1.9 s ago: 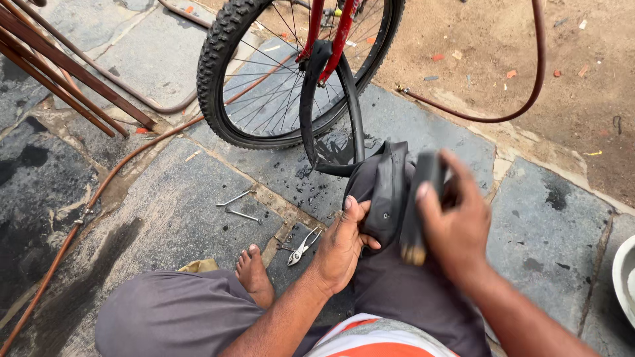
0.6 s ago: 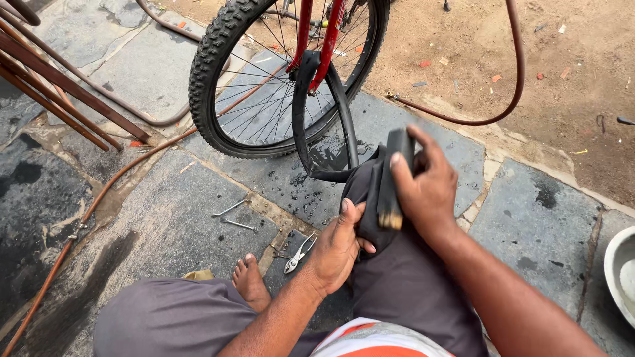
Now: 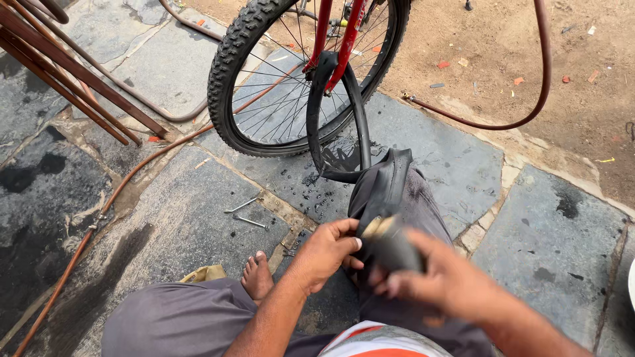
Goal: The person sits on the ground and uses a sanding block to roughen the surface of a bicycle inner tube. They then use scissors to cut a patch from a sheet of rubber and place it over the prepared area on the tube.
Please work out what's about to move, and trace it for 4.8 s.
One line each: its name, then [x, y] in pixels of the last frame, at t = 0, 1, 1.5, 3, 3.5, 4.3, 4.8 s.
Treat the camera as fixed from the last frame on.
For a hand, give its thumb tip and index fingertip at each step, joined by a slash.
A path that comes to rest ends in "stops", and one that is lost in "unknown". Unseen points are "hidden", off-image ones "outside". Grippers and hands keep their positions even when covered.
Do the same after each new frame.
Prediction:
dark sanding block with wooden core: [393, 248] [466, 208] [375, 289] [470, 225] [428, 231] [466, 171] [443, 163]
black bicycle inner tube: [388, 188] [403, 187] [397, 201] [408, 197] [406, 197] [410, 197] [405, 199]
left hand: [360, 242]/[371, 231] [386, 233]/[385, 200] [375, 258]/[368, 238] [391, 247]/[400, 226] [404, 251]/[414, 235] [397, 247]/[406, 231] [398, 244]/[407, 223]
right hand: [395, 288]/[384, 256] [453, 208]/[449, 184] [394, 327]/[361, 288] [469, 221]/[480, 183] [423, 222]/[446, 181] [464, 161]/[500, 128] [441, 156]/[471, 121]

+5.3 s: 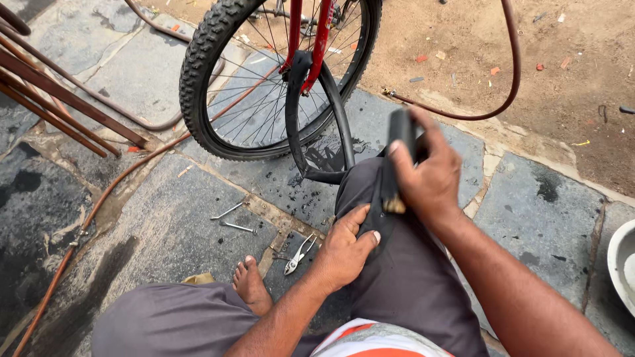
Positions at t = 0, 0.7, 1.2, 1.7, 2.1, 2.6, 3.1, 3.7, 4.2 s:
dark sanding block with wooden core: [398, 161] [423, 191] [415, 169] [406, 152] [386, 190] [386, 200] [393, 221] [381, 156] [361, 174]
black bicycle inner tube: [377, 196] [386, 185] [384, 188] [381, 189] [370, 198] [370, 198] [385, 165] [374, 206] [332, 185]
left hand: [377, 232]/[374, 205] [373, 234]/[375, 209] [372, 236]/[374, 206] [373, 234]/[366, 202] [374, 234]/[368, 200] [374, 233]/[365, 198] [376, 234]/[378, 205] [370, 242]/[370, 221] [365, 235]/[364, 221]
right hand: [395, 147]/[417, 108] [419, 182]/[442, 137] [415, 157]/[437, 118] [399, 144]/[419, 106] [380, 176]/[390, 136] [381, 189]/[389, 147] [388, 212]/[397, 169] [384, 141]/[370, 113] [357, 161]/[352, 127]

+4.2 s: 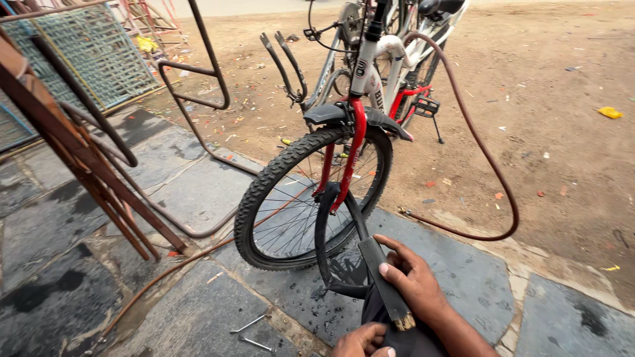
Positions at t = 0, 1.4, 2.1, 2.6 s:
black bicycle inner tube: [355, 291] [318, 314] [327, 284] [338, 275]
left hand: [389, 349]/[387, 332] [337, 353]/[333, 351] [332, 315]/[329, 325] [361, 325]/[361, 321]

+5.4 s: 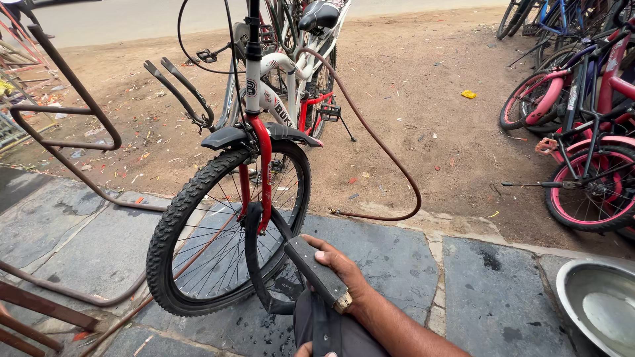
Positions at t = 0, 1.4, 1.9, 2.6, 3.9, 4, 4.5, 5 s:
dark sanding block with wooden core: [317, 273] [344, 319] [351, 293] [337, 342] [349, 255] [350, 310] [358, 295] [353, 294]
black bicycle inner tube: [323, 317] [324, 292] [326, 293] [329, 279] [332, 294] stops
left hand: [331, 351]/[329, 343] [329, 341]/[329, 318] stops
right hand: [320, 256]/[301, 239] [338, 318]/[347, 272] [346, 286]/[356, 249] [330, 337]/[331, 289] [344, 243]/[359, 216] [347, 306]/[356, 266] [354, 287]/[362, 252] [350, 286]/[358, 252]

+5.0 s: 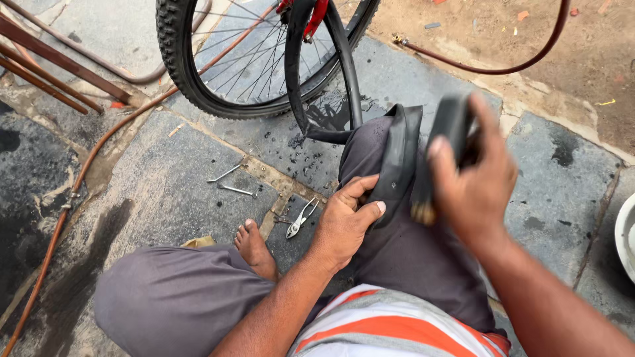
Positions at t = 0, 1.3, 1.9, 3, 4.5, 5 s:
dark sanding block with wooden core: [440, 159] [397, 158] [389, 128] [399, 213] [414, 224] [417, 220]
black bicycle inner tube: [399, 154] [380, 171] [378, 167] [398, 141] [401, 145] [400, 139]
left hand: [385, 204]/[389, 178] [375, 205]/[377, 176] [370, 203]/[375, 172] [385, 215]/[388, 204] [390, 217]/[392, 182] [390, 216]/[391, 176]
right hand: [440, 147]/[474, 103] [394, 143]/[412, 96] [393, 108]/[413, 61] [395, 206]/[415, 158] [405, 213]/[428, 163] [410, 197]/[435, 144]

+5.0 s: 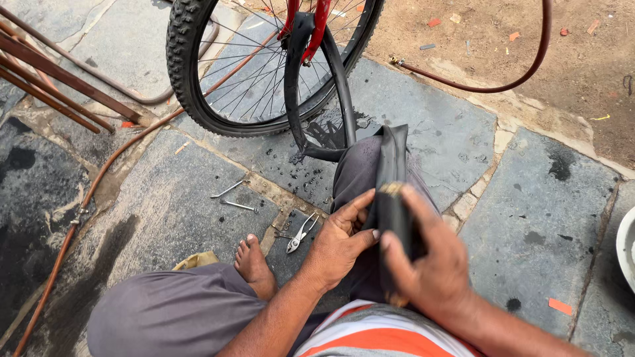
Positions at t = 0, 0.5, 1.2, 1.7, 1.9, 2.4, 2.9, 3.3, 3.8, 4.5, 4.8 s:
dark sanding block with wooden core: [394, 241] [407, 229] [378, 241] [355, 214] [396, 153] outside [233, 349] outside stops
black bicycle inner tube: [392, 164] [394, 163] [382, 162] [374, 152] [281, 169] stops
left hand: [381, 237]/[381, 199] [377, 238]/[378, 190] [352, 223]/[354, 197] [336, 221]/[337, 194] [316, 229]/[308, 203] outside [261, 343]/[240, 340] [185, 293]/[173, 283] [171, 293]/[167, 296] [182, 313]/[184, 321] [195, 313]/[193, 307]
right hand: [395, 219]/[418, 171] [404, 216]/[430, 170] [382, 264]/[369, 224] [382, 237]/[363, 194] [396, 120]/[397, 102] [179, 329]/[154, 283] [255, 269]/[230, 244] [301, 246]/[280, 221] [335, 237]/[318, 211] [303, 242]/[288, 221] [316, 237]/[304, 216]

